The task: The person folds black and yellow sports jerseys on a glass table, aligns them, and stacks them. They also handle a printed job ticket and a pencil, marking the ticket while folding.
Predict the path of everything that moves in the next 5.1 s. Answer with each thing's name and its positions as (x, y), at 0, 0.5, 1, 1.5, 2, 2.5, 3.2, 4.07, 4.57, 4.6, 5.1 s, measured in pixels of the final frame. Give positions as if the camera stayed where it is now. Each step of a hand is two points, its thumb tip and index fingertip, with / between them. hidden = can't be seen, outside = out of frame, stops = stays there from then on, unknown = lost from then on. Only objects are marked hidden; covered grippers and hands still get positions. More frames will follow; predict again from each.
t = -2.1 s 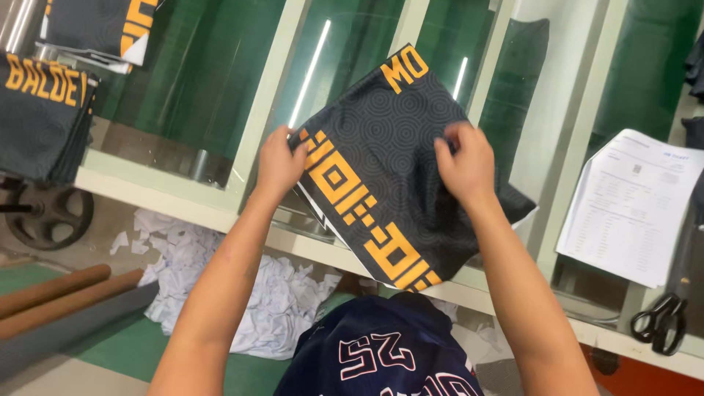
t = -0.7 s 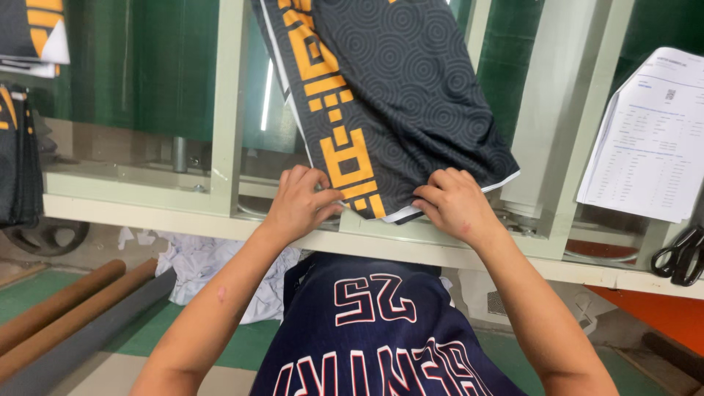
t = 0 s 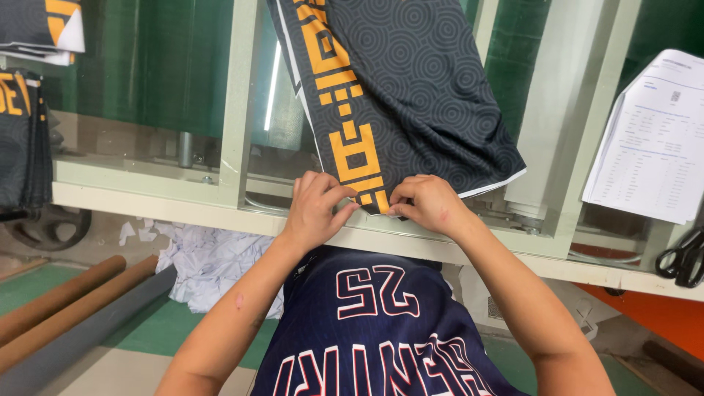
black and yellow sports jersey: (394, 93) (395, 91) (395, 94) (447, 103) (399, 132) (410, 127) (420, 111) (345, 125) (334, 138) stops
left hand: (354, 208)/(351, 195) (346, 209)/(342, 202) (372, 216)/(369, 204) (376, 198)/(379, 188) (267, 208)/(268, 201) (274, 177)/(279, 167) (247, 142)/(245, 144) (247, 183)/(245, 182) unknown
right hand: (391, 217)/(394, 205) (388, 214)/(394, 207) (423, 155)/(424, 157) (661, 99)/(642, 94) (586, 199)/(580, 206) (556, 214)/(554, 196) (593, 188)/(594, 182) outside outside outside (647, 148)/(655, 147)

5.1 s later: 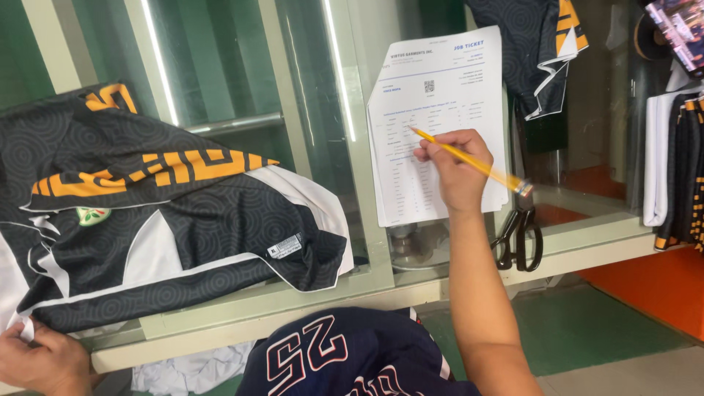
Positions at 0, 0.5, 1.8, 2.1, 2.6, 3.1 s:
black and yellow sports jersey: (160, 215) (163, 219) hidden (163, 196) (139, 217) (121, 209)
yellow pencil: (471, 161) (456, 174) (615, 166) (599, 179) stops
right hand: (435, 142)/(443, 139) (421, 148)/(426, 149) (589, 180)/(612, 186) (388, 251)/(390, 237) (334, 261)/(328, 252) (302, 200)/(302, 189)

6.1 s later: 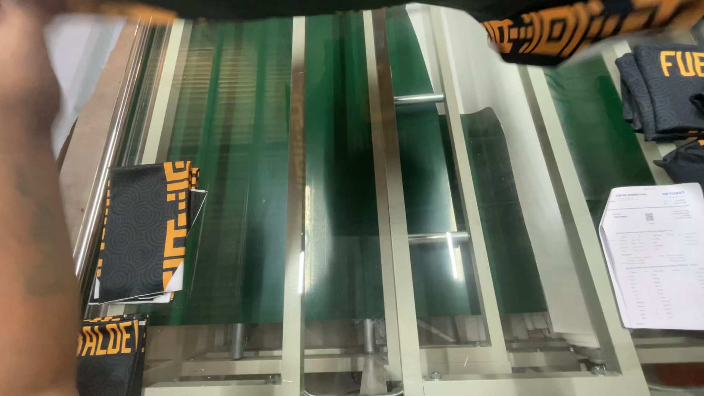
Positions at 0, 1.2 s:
black and yellow sports jersey: (407, 11) (387, 232)
right hand: (620, 95)/(624, 87) (546, 356)/(549, 343)

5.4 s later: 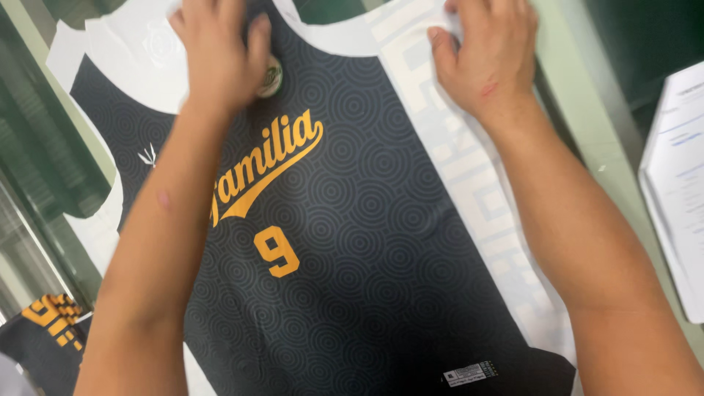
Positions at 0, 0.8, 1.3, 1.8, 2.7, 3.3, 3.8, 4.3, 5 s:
black and yellow sports jersey: (319, 236) (303, 247) (297, 261) (292, 279) (321, 309) (306, 309) (300, 185) (248, 187) (254, 170)
right hand: (445, 37)/(454, 18) (606, 308)/(624, 298) (594, 315)/(610, 304) (547, 361)/(532, 350) (574, 394)/(563, 383) (570, 241)/(557, 221) outside (366, 95)/(361, 83) (447, 215)/(434, 203)

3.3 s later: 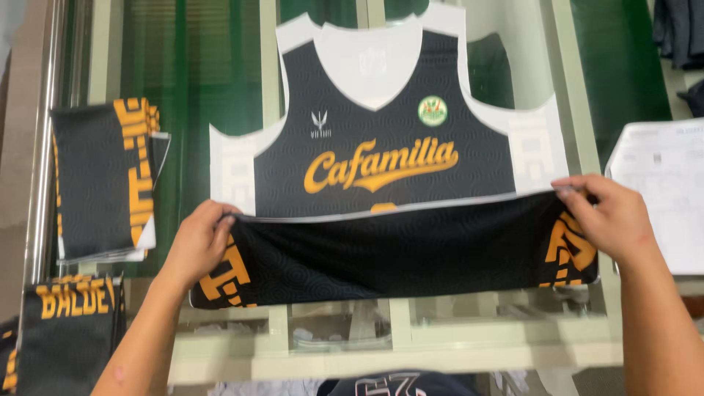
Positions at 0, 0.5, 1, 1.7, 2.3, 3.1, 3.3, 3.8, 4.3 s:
black and yellow sports jersey: (385, 187) (392, 125) (384, 95) (383, 93) (387, 92) (384, 100) (385, 148) (414, 288) (402, 255)
left hand: (230, 221)/(235, 213) (247, 43)/(250, 39) (275, 90)/(269, 67) (265, 191)/(266, 179) (255, 190)/(255, 181) (249, 192)/(250, 184) (198, 222)/(200, 215) (140, 188)/(143, 175) (266, 170)/(258, 167)
right hand: (566, 194)/(560, 184) (516, 24)/(518, 22) (481, 76)/(485, 66) (483, 180)/(481, 166) (506, 174)/(502, 166) (531, 178)/(531, 169) (582, 211)/(583, 199) outside (528, 177)/(526, 176)

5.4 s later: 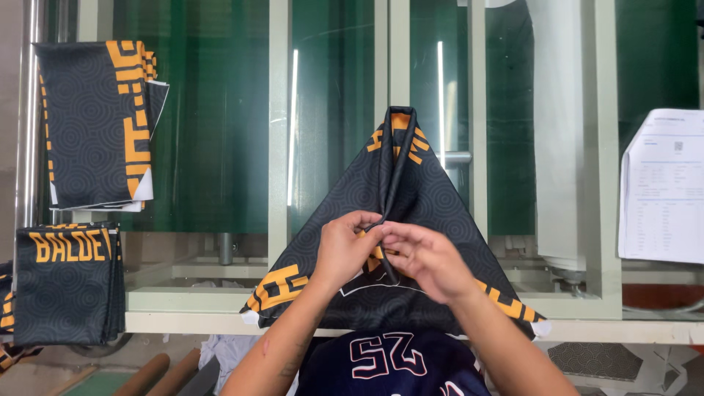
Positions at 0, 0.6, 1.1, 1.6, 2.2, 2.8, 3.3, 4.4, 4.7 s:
black and yellow sports jersey: (394, 236) (397, 248) (344, 115) (360, 173) (370, 215) (373, 176) (389, 196) (376, 153) (375, 231)
left hand: (384, 227)/(379, 217) (348, 236)/(346, 223) (76, 117)/(62, 103) unknown
right hand: (407, 248)/(392, 228) (438, 129)/(420, 122) (531, 53)/(526, 23) unknown

